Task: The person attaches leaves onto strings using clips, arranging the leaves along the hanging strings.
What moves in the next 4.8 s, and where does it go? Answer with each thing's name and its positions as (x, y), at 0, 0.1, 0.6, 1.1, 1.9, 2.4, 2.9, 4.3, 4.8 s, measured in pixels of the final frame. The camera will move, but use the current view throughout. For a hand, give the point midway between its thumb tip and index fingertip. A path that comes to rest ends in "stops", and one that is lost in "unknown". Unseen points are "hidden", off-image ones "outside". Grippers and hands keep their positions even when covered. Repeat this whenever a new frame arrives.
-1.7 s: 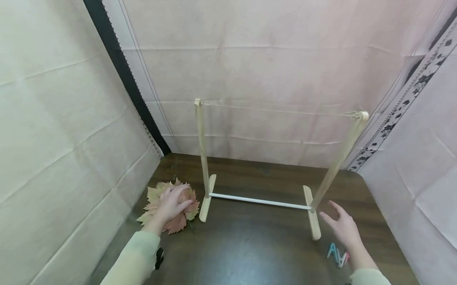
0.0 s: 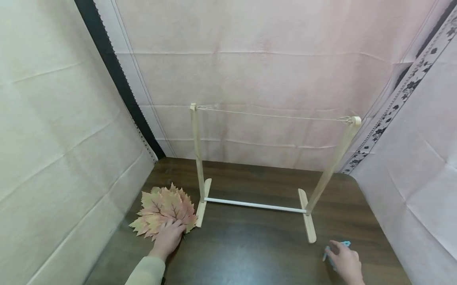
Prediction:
red maple leaf: (176, 211) (176, 211) (176, 207) (175, 203) (183, 207) (188, 205) (195, 199) (208, 194) (215, 180)
blue clothespin: (326, 253) (326, 253) (326, 253) (323, 252) (319, 249) (320, 246) (321, 232) (305, 191) (294, 173)
left hand: (183, 232) (183, 231) (185, 221) (183, 209) (181, 189) (185, 186) (192, 180) (205, 167) (208, 158)
right hand: (328, 246) (327, 249) (325, 253) (320, 253) (318, 254) (320, 251) (322, 235) (309, 187) (299, 169)

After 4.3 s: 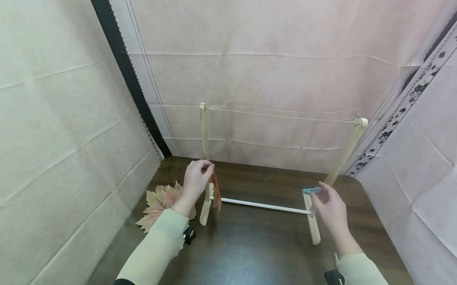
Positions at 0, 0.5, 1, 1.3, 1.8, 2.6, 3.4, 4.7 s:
red maple leaf: (215, 191) (222, 178) (222, 173) (223, 170) (225, 164) (227, 162) (231, 159) (227, 156)
blue clothespin: (311, 191) (300, 173) (294, 159) (292, 149) (284, 138) (268, 120) (240, 101) (221, 105)
left hand: (212, 166) (215, 157) (214, 150) (213, 147) (215, 142) (217, 137) (219, 133) (216, 130)
right hand: (314, 187) (304, 169) (297, 155) (295, 145) (286, 129) (268, 109) (240, 86) (217, 92)

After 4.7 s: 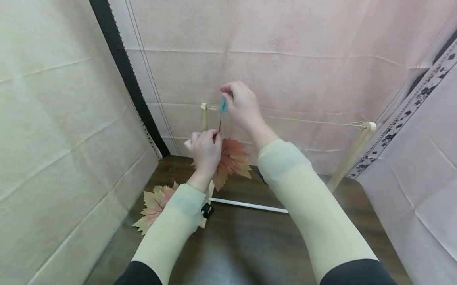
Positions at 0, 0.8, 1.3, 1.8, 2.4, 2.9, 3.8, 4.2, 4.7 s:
red maple leaf: (230, 160) (230, 157) (229, 155) (221, 158) stops
left hand: (217, 131) (217, 131) (221, 136) (228, 151) (229, 170) (227, 176) (219, 193) (211, 199) (202, 206)
right hand: (220, 92) (219, 95) (224, 99) (228, 124) (237, 156) (243, 172) (255, 195) (266, 201) (276, 205)

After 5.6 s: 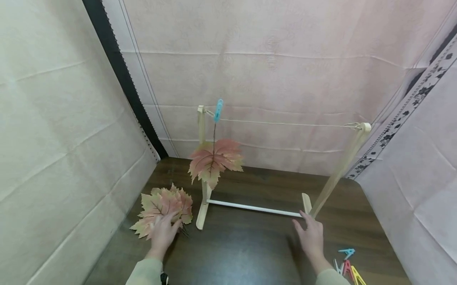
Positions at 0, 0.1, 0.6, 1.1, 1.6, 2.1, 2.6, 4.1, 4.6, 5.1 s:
red maple leaf: (166, 208) (166, 208) (166, 208) (164, 210) (160, 214) (157, 217) (160, 215) (182, 210) (189, 206) (196, 205)
yellow clothespin: (358, 276) (358, 276) (358, 276) (358, 276) (358, 276) hidden hidden (349, 268) (346, 262) (343, 255)
left hand: (179, 216) (177, 217) (176, 226) (177, 231) (178, 229) (178, 217) (175, 206) (180, 188) (185, 186) (192, 187)
right hand: (296, 217) (298, 217) (310, 224) (323, 235) (333, 247) (338, 252) (344, 260) (346, 267) unknown

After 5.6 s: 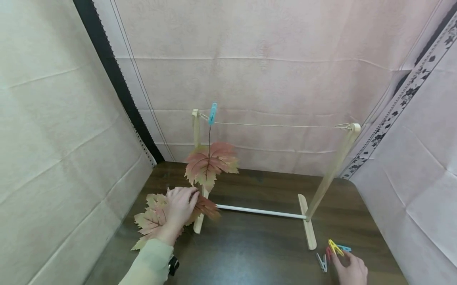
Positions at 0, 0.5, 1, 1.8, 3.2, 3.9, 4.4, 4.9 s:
red maple leaf: (201, 208) (211, 203) (224, 210) (233, 201) (239, 178) (241, 171) stops
yellow clothespin: (335, 248) (327, 231) (319, 223) (309, 205) (304, 177) (294, 161) (281, 143) (269, 123)
left hand: (197, 191) (207, 191) (220, 194) (230, 184) (232, 154) (234, 145) (235, 139) (235, 139)
right hand: (337, 254) (331, 237) (322, 227) (313, 205) (305, 174) (295, 158) (282, 139) (268, 118)

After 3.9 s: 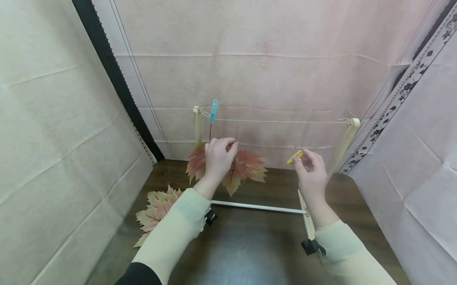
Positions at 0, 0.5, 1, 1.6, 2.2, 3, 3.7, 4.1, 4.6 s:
yellow clothespin: (295, 157) (282, 139) (270, 119) (252, 109) (243, 111) (238, 116) (238, 118) (236, 118) (237, 123)
right hand: (296, 154) (282, 135) (269, 114) (252, 101) (241, 99) (234, 104) stops

